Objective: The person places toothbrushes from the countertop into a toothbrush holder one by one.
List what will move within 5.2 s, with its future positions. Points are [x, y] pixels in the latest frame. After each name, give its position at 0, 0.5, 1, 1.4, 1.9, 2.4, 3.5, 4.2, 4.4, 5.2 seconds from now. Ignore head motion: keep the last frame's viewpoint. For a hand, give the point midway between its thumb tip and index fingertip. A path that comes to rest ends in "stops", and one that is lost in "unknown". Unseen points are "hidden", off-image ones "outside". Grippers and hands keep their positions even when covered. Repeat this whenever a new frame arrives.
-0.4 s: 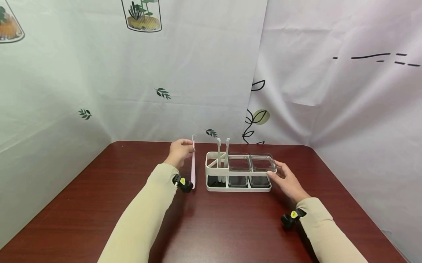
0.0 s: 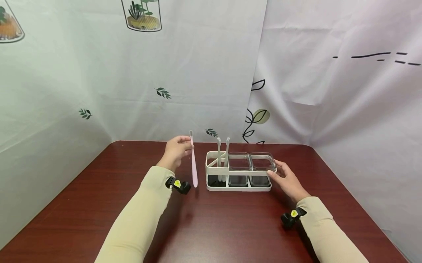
pink toothbrush: [193, 160] [198, 154] [198, 146] [201, 144] [207, 144] [214, 146] [219, 157] [220, 162] stops
left hand: [189, 143] [190, 137] [187, 132] [188, 132] [197, 134] [206, 136] [213, 147] [215, 153] stops

